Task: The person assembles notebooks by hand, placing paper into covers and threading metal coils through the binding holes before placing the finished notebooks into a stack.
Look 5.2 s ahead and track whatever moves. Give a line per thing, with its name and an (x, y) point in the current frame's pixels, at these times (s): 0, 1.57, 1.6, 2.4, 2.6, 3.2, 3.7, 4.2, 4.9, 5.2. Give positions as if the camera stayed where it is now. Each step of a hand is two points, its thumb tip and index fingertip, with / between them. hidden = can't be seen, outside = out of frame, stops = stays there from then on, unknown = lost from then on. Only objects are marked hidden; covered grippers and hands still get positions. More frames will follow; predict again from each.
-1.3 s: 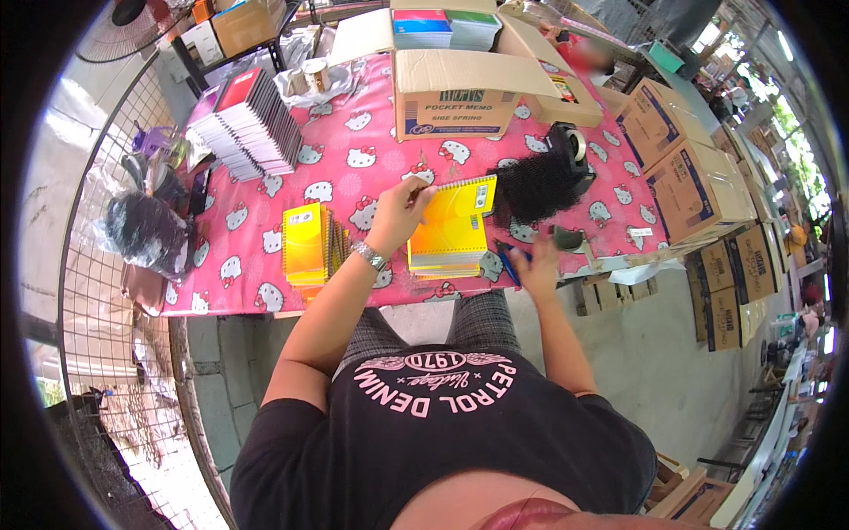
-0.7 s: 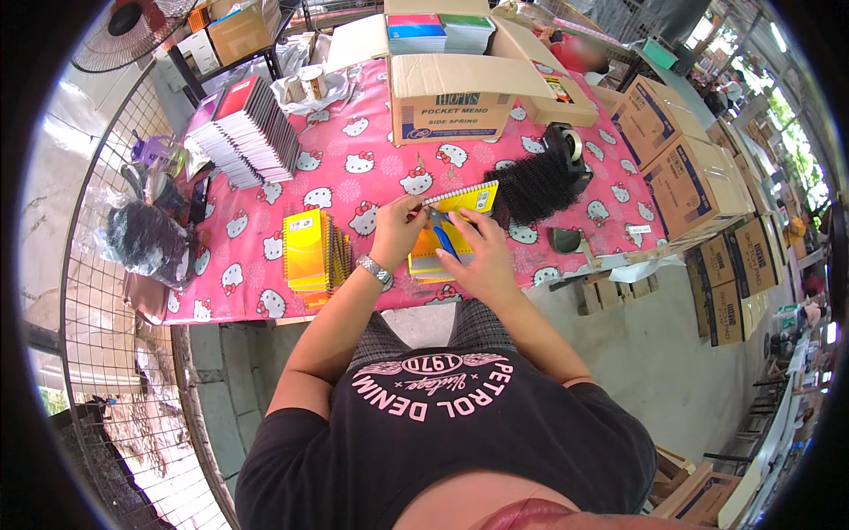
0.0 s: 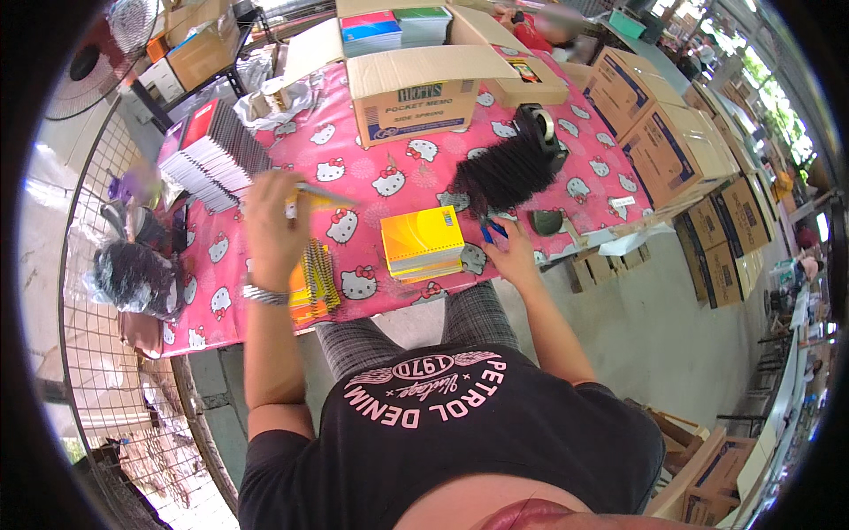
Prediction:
blue-handled pliers: (492, 232) (503, 267) stops
dark green rubber pad: (545, 221) (545, 221) (545, 221) (545, 221) (545, 221) (545, 221) (545, 221) (545, 221) (522, 205) (477, 201)
yellow spiral notebook: (316, 200) (283, 259) stops
black spiral coil: hidden (484, 218) (484, 217) (489, 210) (487, 211) (478, 214) (472, 219) (482, 221) (458, 233) (463, 221)
left hand: (298, 191)/(300, 176) (421, 251)/(424, 240) (420, 251)/(423, 240) (414, 193)/(418, 173) (434, 192)/(427, 175) (445, 222)/(426, 211) (443, 222)/(428, 212) (457, 228)/(453, 215) (437, 226)/(421, 208) (441, 224)/(428, 206)
right hand: (483, 247)/(493, 221) (479, 222)/(471, 207) (478, 223)/(470, 208) (478, 213)/(475, 195) (454, 230)/(461, 201) (468, 215)/(459, 202) (464, 225)/(457, 212) (474, 231)/(472, 208) (511, 213)/(520, 202) (483, 214)/(455, 199)

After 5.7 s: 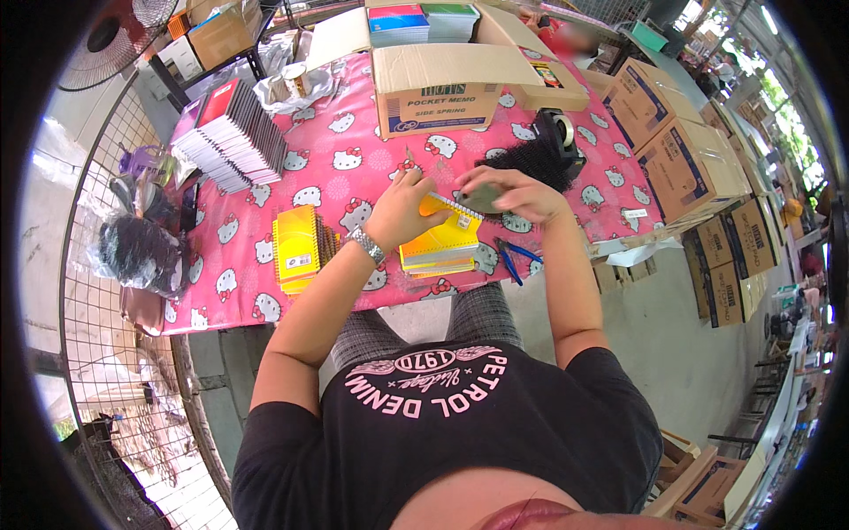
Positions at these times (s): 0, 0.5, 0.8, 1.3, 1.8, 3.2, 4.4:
blue-handled pliers: (513, 257) (513, 257) (513, 257) (513, 257) (441, 220) (507, 253) (507, 253)
dark green rubber pad: (482, 197) (463, 186) (462, 188) (560, 220) stops
yellow spiral notebook: (444, 216) (446, 219) (446, 216) (450, 195) (452, 198) (293, 246) (293, 246)
yellow spiral notebook: hidden (423, 245) (423, 245) (423, 245) (423, 245) (443, 226) (441, 227)
black spiral coil: (460, 208) (450, 202) (449, 201) (450, 179) (453, 181) hidden hidden
left hand: (442, 216)/(430, 193) (425, 204)/(426, 186) (423, 204)/(422, 188) (422, 193)/(417, 192) (422, 202)/(421, 197) (449, 258)/(447, 248) (461, 217)/(455, 206)
right hand: (501, 207)/(467, 193) (470, 198)/(447, 183) (484, 194)/(449, 179) (518, 244)/(540, 220) (443, 240)/(454, 202) (535, 166)/(540, 161) (484, 222)/(480, 204)

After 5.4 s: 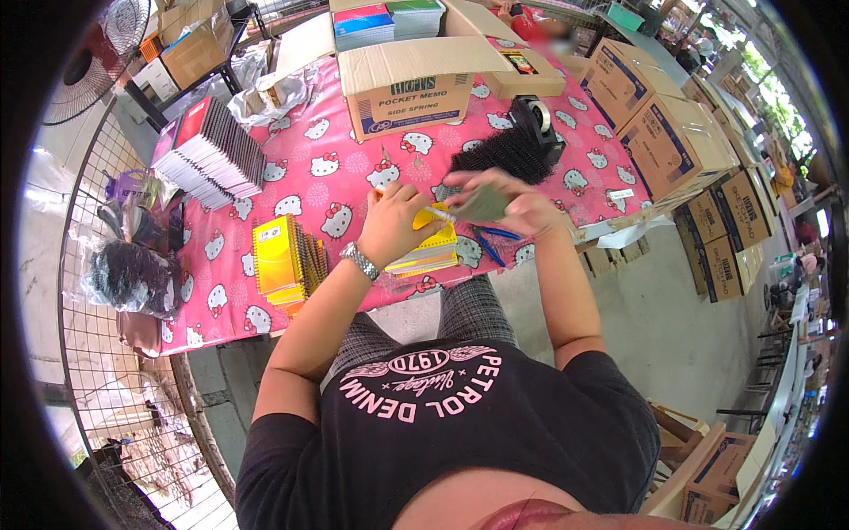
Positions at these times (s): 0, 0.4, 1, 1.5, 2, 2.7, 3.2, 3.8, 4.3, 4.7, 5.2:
blue-handled pliers: (490, 240) (490, 240) (490, 240) (490, 240) (490, 240) (417, 223) (425, 232) (488, 250) stops
dark green rubber pad: (482, 204) (470, 199) (458, 189) (438, 192) (541, 206) stops
yellow spiral notebook: (424, 217) (421, 217) (426, 221) (426, 219) (422, 198) (426, 196) (404, 182) (280, 233) (274, 253) stops
yellow spiral notebook: hidden hidden hidden (403, 237) (403, 237) (403, 237) (403, 237) (403, 237) (417, 228) (420, 221) (424, 222)
black spiral coil: (459, 221) (450, 218) (436, 207) (428, 201) (427, 180) (425, 178) (411, 176) hidden hidden hidden hidden
black spiral coil: hidden hidden hidden hidden hidden hidden hidden hidden (508, 163) (477, 204) (470, 211)
left hand: (435, 228)/(423, 210) (434, 228)/(426, 205) (423, 218)/(416, 196) (413, 207)/(406, 189) (400, 199)/(391, 192) (400, 195)/(395, 187) (377, 198)/(377, 183) (299, 211)/(293, 189) (418, 249)/(425, 239) (431, 208)/(425, 204) (441, 210)/(430, 204)
right hand: (502, 209)/(469, 178) (483, 217)/(445, 194) (484, 193)/(447, 171) (462, 197)/(433, 179) (494, 235)/(508, 212) (418, 240)/(424, 200) (426, 232)/(415, 211) (502, 168)/(507, 165) (504, 162)/(499, 144) (468, 206)/(463, 194) (474, 211)/(462, 203)

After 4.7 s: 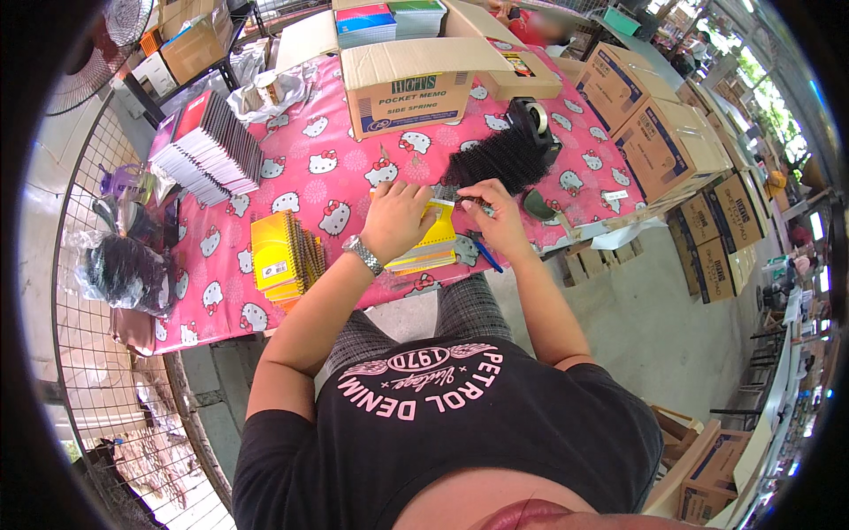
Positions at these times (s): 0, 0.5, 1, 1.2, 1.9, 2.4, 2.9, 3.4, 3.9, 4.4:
blue-handled pliers: (484, 250) (484, 250) (484, 250) (484, 250) (484, 250) (484, 250) (484, 250) (484, 250) (484, 250) (426, 225)
dark green rubber pad: (537, 205) (537, 205) (537, 205) (537, 205) (532, 193) (472, 208) (482, 205) (445, 199) (536, 209) (536, 209)
yellow spiral notebook: (422, 217) (425, 219) (421, 215) (420, 214) (411, 210) (426, 217) (436, 226) (426, 222) (432, 200) (437, 199)
black spiral coil: (475, 203) (468, 209) (470, 205) (474, 206) (455, 213) (477, 242) (457, 224) (435, 210) (435, 185) (436, 187)
left hand: (429, 206)/(424, 202) (439, 208)/(428, 203) (443, 210)/(433, 200) (455, 219)/(453, 203) (440, 217)/(425, 200) (449, 234)/(440, 209) (447, 232)/(437, 206) (425, 218)/(416, 196) (404, 197)/(397, 191) (409, 205)/(405, 199)
right hand: (467, 205)/(462, 192) (472, 209)/(460, 201) (470, 216)/(462, 200) (470, 210)/(471, 184) (523, 198)/(536, 192) (479, 225)/(466, 207) (509, 212)/(470, 193) (457, 209)/(438, 194) (490, 238)/(506, 217) (426, 242)/(437, 208)

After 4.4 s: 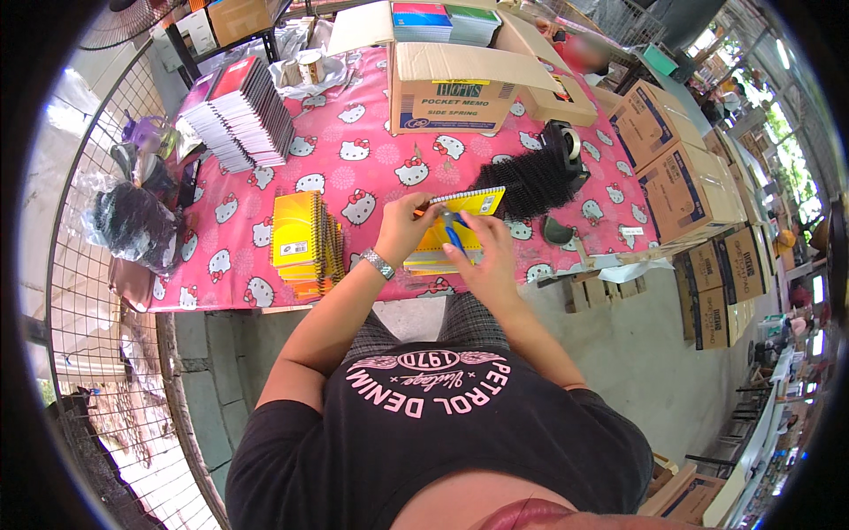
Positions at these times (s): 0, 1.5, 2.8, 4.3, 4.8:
blue-handled pliers: (454, 231) (504, 256) stops
dark green rubber pad: (557, 232) (557, 232) (557, 232) (477, 203) (492, 192)
yellow spiral notebook: (467, 207) (290, 227) stops
yellow spiral notebook: (427, 242) (442, 228) (444, 220) stops
black spiral coil: hidden hidden (497, 215) (460, 212) (450, 206)
left hand: (438, 208)/(435, 201) (447, 258)/(453, 243) (476, 226)/(478, 212) (445, 224)/(446, 201) (437, 211)/(432, 194)
right hand: (451, 247)/(468, 215) (514, 187)/(519, 177) (492, 227)/(495, 200) (495, 223)/(470, 201) (496, 207)/(496, 191)

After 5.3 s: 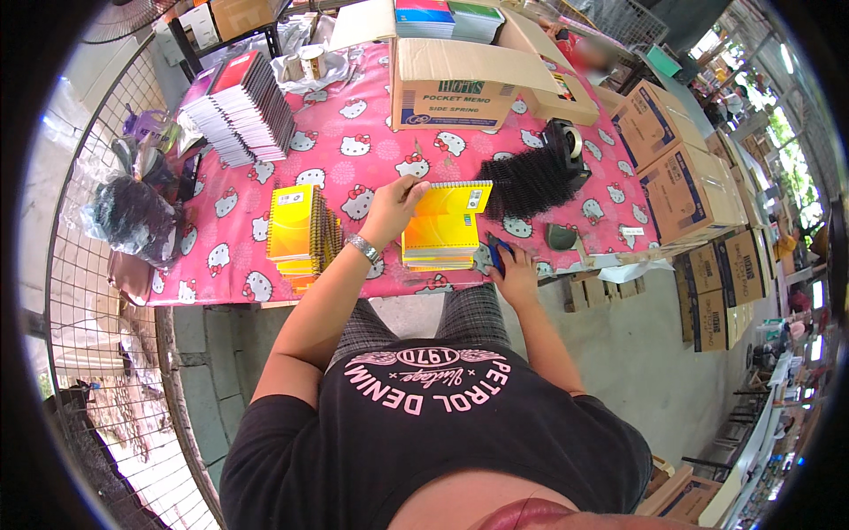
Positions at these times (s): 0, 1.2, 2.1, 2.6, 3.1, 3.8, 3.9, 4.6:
dark green rubber pad: (560, 237) (560, 237) (560, 237) (560, 237) (560, 237) (560, 237) (560, 237) (525, 215)
yellow spiral notebook: (454, 200) (289, 200) (302, 223) (297, 218) stops
yellow spiral notebook: (440, 232) (440, 232) (440, 232) (440, 232) (462, 225) (463, 218) (459, 216) (456, 214)
black spiral coil: (459, 184) (267, 193) (323, 224) (318, 217) hidden hidden hidden hidden
black spiral coil: hidden hidden hidden (515, 200) (500, 227) (498, 220) (499, 219) (477, 231)
left hand: (427, 192)/(421, 186) (272, 213)/(264, 202) (296, 205)/(297, 180) (384, 207)/(382, 184) (443, 233)/(450, 224) (472, 223)/(468, 210) (475, 230)/(476, 214) (460, 229)/(456, 212)
right hand: (493, 264)/(510, 243) (492, 250)/(501, 227) (523, 176)/(527, 166) (516, 192)/(510, 180) (493, 228)/(490, 215) (494, 227)/(493, 209) (495, 226)/(497, 206) (528, 226)/(518, 209)

